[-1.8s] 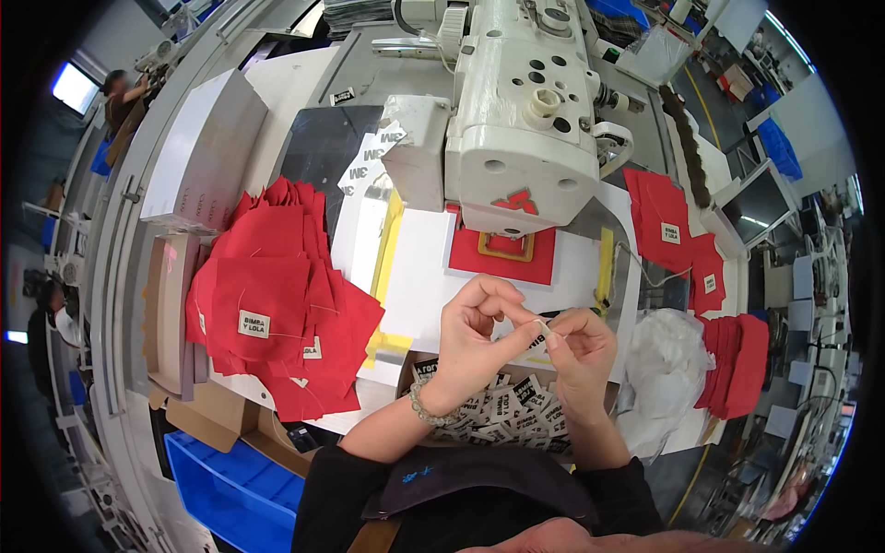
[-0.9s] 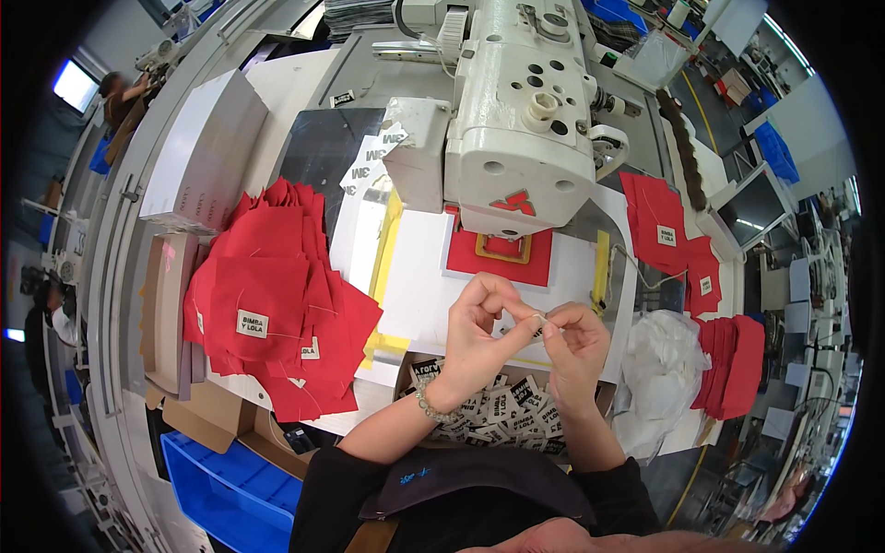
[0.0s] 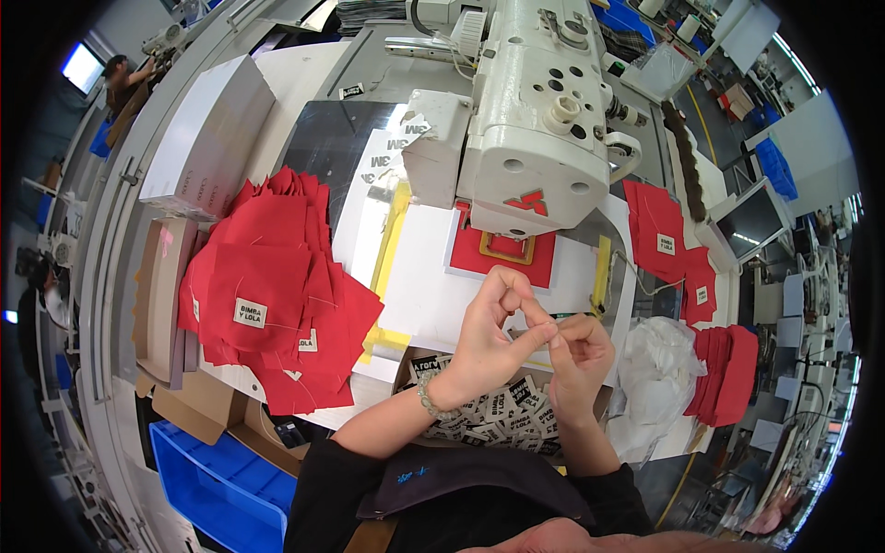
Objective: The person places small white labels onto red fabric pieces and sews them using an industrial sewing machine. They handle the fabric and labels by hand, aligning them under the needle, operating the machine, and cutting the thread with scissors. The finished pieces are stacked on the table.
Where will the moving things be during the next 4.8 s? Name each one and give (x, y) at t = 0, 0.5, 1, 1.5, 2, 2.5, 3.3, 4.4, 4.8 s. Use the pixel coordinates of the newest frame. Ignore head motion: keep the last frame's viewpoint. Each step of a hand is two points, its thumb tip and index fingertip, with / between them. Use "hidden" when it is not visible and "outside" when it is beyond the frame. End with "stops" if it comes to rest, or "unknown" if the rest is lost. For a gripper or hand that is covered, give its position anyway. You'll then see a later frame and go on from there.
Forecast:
white BIMBA Y LOLA label: (545, 334) (539, 342) (538, 334) (525, 337) (514, 341) (511, 343) (508, 349) (525, 342) (516, 350)
left hand: (551, 328)/(528, 296) (540, 331)/(522, 298) (544, 341)/(527, 273) (542, 340)/(536, 295) (523, 354)/(509, 328) (522, 349)/(512, 345) (521, 348)/(517, 346) (532, 343)/(512, 308) (523, 338)/(509, 314)
right hand: (547, 339)/(557, 340) (541, 343)/(551, 346) (542, 343)/(553, 344) (538, 343)/(548, 346) (529, 348)/(536, 351) (530, 346)/(535, 343) (527, 355)/(533, 349) (533, 350)/(540, 349) (520, 349)/(527, 349)

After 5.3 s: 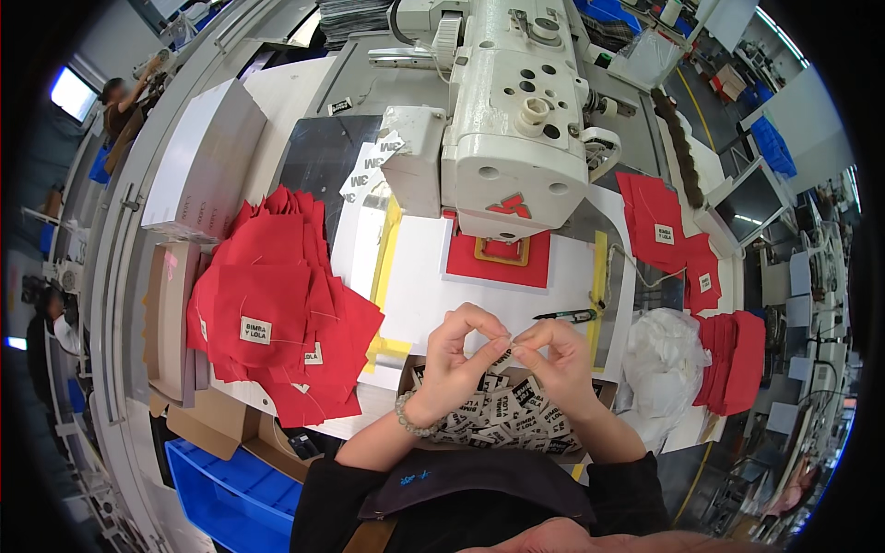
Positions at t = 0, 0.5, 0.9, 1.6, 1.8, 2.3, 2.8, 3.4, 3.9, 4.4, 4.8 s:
white BIMBA Y LOLA label: (505, 355) (502, 341) (505, 336) (508, 342) (504, 342) (499, 356) (500, 349) (505, 355) (505, 361) stops
left hand: (503, 344)/(497, 335) (495, 325)/(478, 300) (512, 347)/(489, 290) (505, 346)/(487, 276) (492, 332)/(479, 277) (489, 339)/(497, 301) (492, 342)/(491, 332) (501, 346)/(499, 341) (503, 342)/(489, 343) (512, 338)/(497, 311) (515, 337)/(485, 322)
right hand: (513, 353)/(519, 354) (514, 346)/(516, 333) (519, 339)/(522, 338) (512, 338)/(516, 324) (512, 337)/(513, 333) (505, 345)/(507, 344) (507, 344)/(506, 332) (507, 349)/(511, 338) (513, 349)/(518, 345) (520, 342)/(529, 344) (519, 345)/(528, 348)

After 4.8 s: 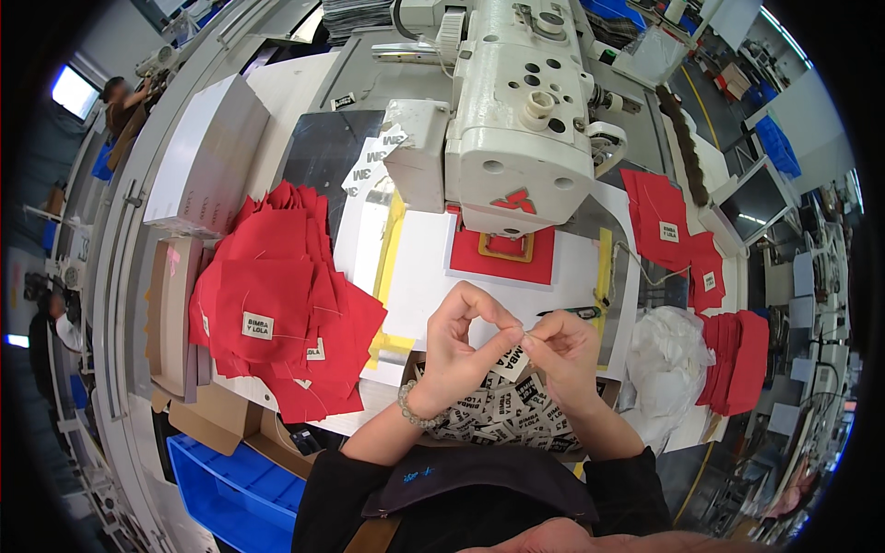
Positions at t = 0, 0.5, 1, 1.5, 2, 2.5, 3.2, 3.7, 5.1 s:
white BIMBA Y LOLA label: (510, 359) (515, 359) (526, 335) (515, 318) (513, 322) (513, 310) (509, 256) (505, 244) (508, 244)
left hand: (519, 334)/(489, 319) (521, 339)/(492, 270) (515, 325)/(507, 281) (481, 307)/(486, 270) (488, 307)/(490, 270) (496, 313)/(493, 272) (464, 277)/(463, 248) (471, 279)/(481, 246) (489, 283)/(499, 249)
right hand: (523, 342)/(532, 345) (526, 340)/(534, 343) (525, 340)/(528, 329) (535, 326)/(537, 319) (533, 325)/(536, 303) (533, 309)/(537, 291) (526, 253)/(526, 252) (521, 240)/(521, 237) (544, 261)/(528, 250)

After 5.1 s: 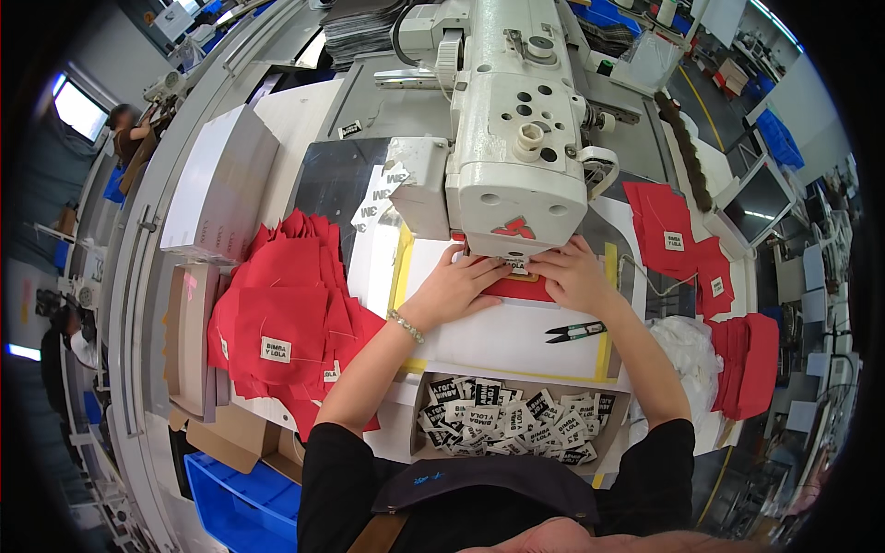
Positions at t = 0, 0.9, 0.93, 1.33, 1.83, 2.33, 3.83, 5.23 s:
white BIMBA Y LOLA label: (514, 264) (511, 263) (511, 263) (508, 267) (510, 266) (512, 266) hidden (490, 260)
left hand: (497, 303)/(506, 269) (491, 292)/(478, 251) (491, 292)/(478, 252) (489, 291)/(479, 254) (490, 289)/(481, 253) (493, 285)/(484, 256) (470, 270)/(475, 253) (444, 272)/(462, 245)
right hand: (550, 279)/(534, 269) (524, 296)/(509, 270) (522, 296)/(508, 271) (512, 291)/(504, 272) (526, 290)/(513, 271) (528, 293)/(516, 273) (527, 279)/(516, 260) (517, 294)/(506, 279)

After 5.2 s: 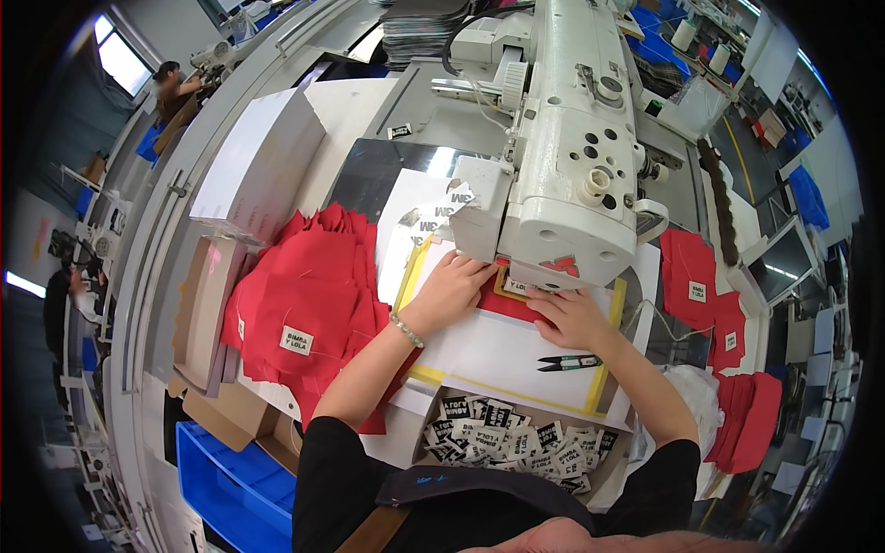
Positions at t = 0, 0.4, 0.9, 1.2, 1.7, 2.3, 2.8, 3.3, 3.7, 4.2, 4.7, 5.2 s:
white BIMBA Y LOLA label: (520, 285) (523, 287) (532, 292) hidden hidden hidden hidden hidden (533, 288) (540, 289) (541, 291) (527, 326)
red fabric piece: (520, 294) (520, 294) (520, 294) (520, 294) (520, 294) (520, 294) (520, 294) (520, 294) (534, 291) (538, 295) (542, 296) (532, 317)
left hand: (473, 290)/(495, 266) (493, 298)/(505, 287) (505, 304)/(520, 296) (507, 303)/(526, 295) (504, 302)/(511, 294) (502, 306)/(520, 295) (490, 290)/(500, 280) (489, 290)/(503, 281) (486, 302)/(491, 285) (494, 307)/(498, 292) (501, 316)/(508, 307) (480, 355)/(494, 346)
right hand: (541, 322)/(533, 306) (543, 324)/(536, 308) (549, 319)/(543, 305) (549, 318)/(543, 306) (551, 317)/(544, 306) (546, 320)/(539, 311) (557, 305)/(550, 301) (550, 312)/(548, 307) (568, 322)/(563, 320) (569, 324)/(570, 324) (572, 326)/(571, 323) (562, 370)/(561, 363)

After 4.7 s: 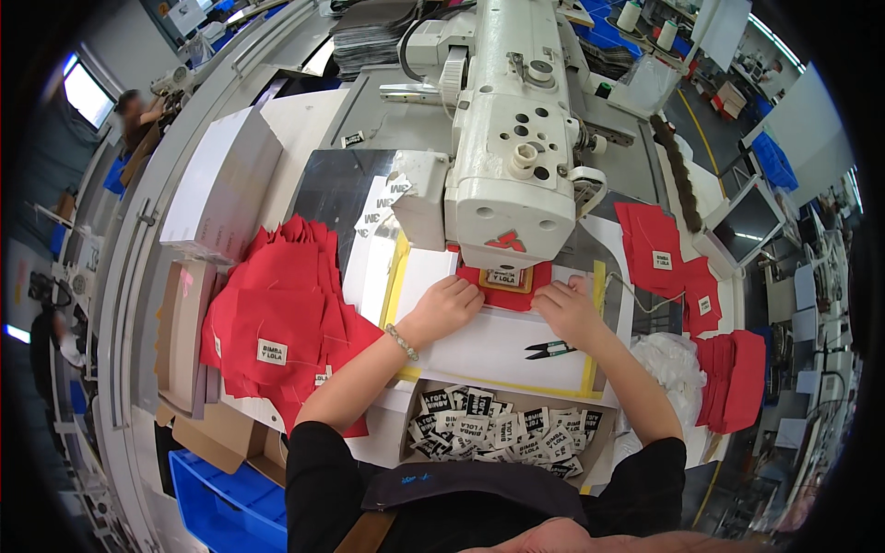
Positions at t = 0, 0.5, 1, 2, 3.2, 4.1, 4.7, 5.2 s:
white BIMBA Y LOLA label: (505, 278) (495, 314) (494, 315) (409, 339) (407, 344) (415, 347) stops
red fabric piece: (503, 281) (496, 302) (495, 304) (399, 320) (387, 318) stops
black thread snips: (552, 348) (552, 348) (555, 344) (484, 299) hidden hidden hidden hidden
left hand: (468, 308)/(474, 298) (452, 347)/(465, 337) (438, 340)/(457, 327) (382, 385)/(389, 379) (391, 377)/(387, 370) (402, 353)/(411, 337) (409, 350)/(415, 337) (409, 351)/(410, 342)
right hand: (540, 309)/(538, 305) (535, 353)/(533, 345) (574, 360)/(573, 344) (495, 316)/(487, 291) (504, 340)/(486, 331) (454, 357)/(437, 355) (448, 342)/(432, 335) (451, 344)/(434, 336)

